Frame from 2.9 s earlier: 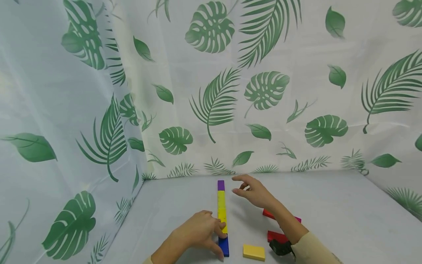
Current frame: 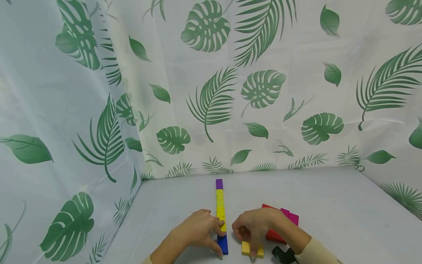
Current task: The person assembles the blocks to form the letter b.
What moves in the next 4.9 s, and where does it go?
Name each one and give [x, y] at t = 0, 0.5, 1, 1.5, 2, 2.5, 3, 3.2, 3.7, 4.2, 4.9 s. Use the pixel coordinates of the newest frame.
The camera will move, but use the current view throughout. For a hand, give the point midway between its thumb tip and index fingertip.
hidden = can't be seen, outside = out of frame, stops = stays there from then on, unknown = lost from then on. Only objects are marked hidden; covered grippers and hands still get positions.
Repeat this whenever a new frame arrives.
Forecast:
pale yellow block: [253, 249] [252, 247] [251, 242] [247, 231] [241, 217] [238, 206] [238, 203] [237, 202] [236, 204] [233, 202] [232, 201]
right hand: [252, 244] [252, 243] [251, 239] [249, 231] [245, 216] [242, 206] [241, 204] [241, 203] [240, 204] [239, 202] [236, 202]

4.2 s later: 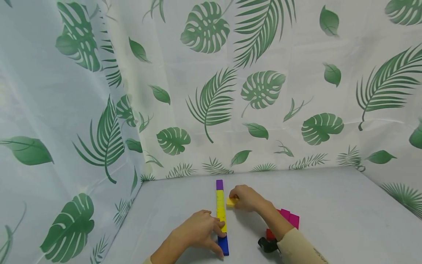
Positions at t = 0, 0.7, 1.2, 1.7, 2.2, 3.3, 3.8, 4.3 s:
right hand: [239, 203] [237, 202] [238, 204] [239, 204] [238, 204] [243, 196] [255, 194] [261, 198]

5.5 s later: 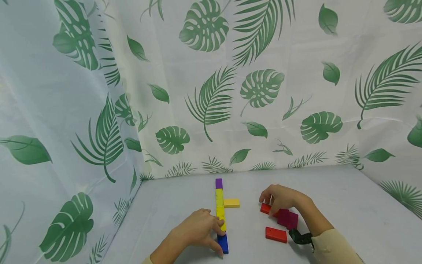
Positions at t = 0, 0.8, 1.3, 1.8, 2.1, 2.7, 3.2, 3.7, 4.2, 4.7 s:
red block: [269, 210] [268, 209] [266, 208] [258, 199] [254, 196] [247, 197] [248, 200] [248, 203] stops
right hand: [272, 209] [272, 209] [268, 207] [261, 199] [258, 197] [252, 197] [252, 200] [252, 202] stops

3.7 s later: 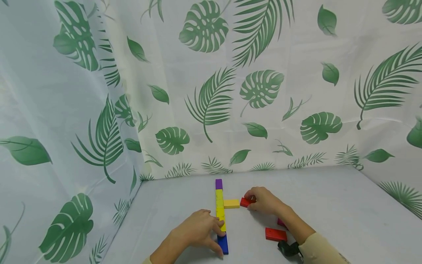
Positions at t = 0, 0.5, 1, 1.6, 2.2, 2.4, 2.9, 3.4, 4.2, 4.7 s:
right hand: [252, 203] [252, 204] [251, 204] [251, 205] [252, 206] [252, 205] [251, 205] [252, 206] [255, 199] [261, 201]

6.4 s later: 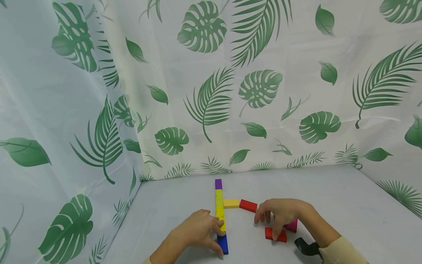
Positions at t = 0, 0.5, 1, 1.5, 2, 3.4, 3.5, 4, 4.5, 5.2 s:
red block: [276, 235] [274, 234] [269, 229] [266, 225] [263, 219] stops
right hand: [271, 229] [271, 232] [268, 227] [267, 227] [266, 222] [267, 218] stops

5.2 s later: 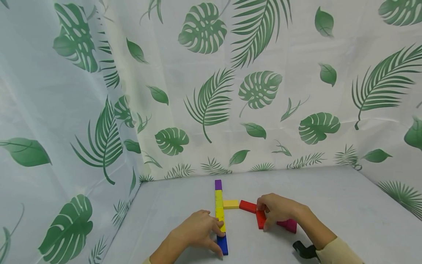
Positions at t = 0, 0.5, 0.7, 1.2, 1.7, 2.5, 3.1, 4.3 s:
right hand: [266, 219] [267, 219] [267, 219] [267, 219] [267, 220] [269, 210] [279, 208] [283, 215]

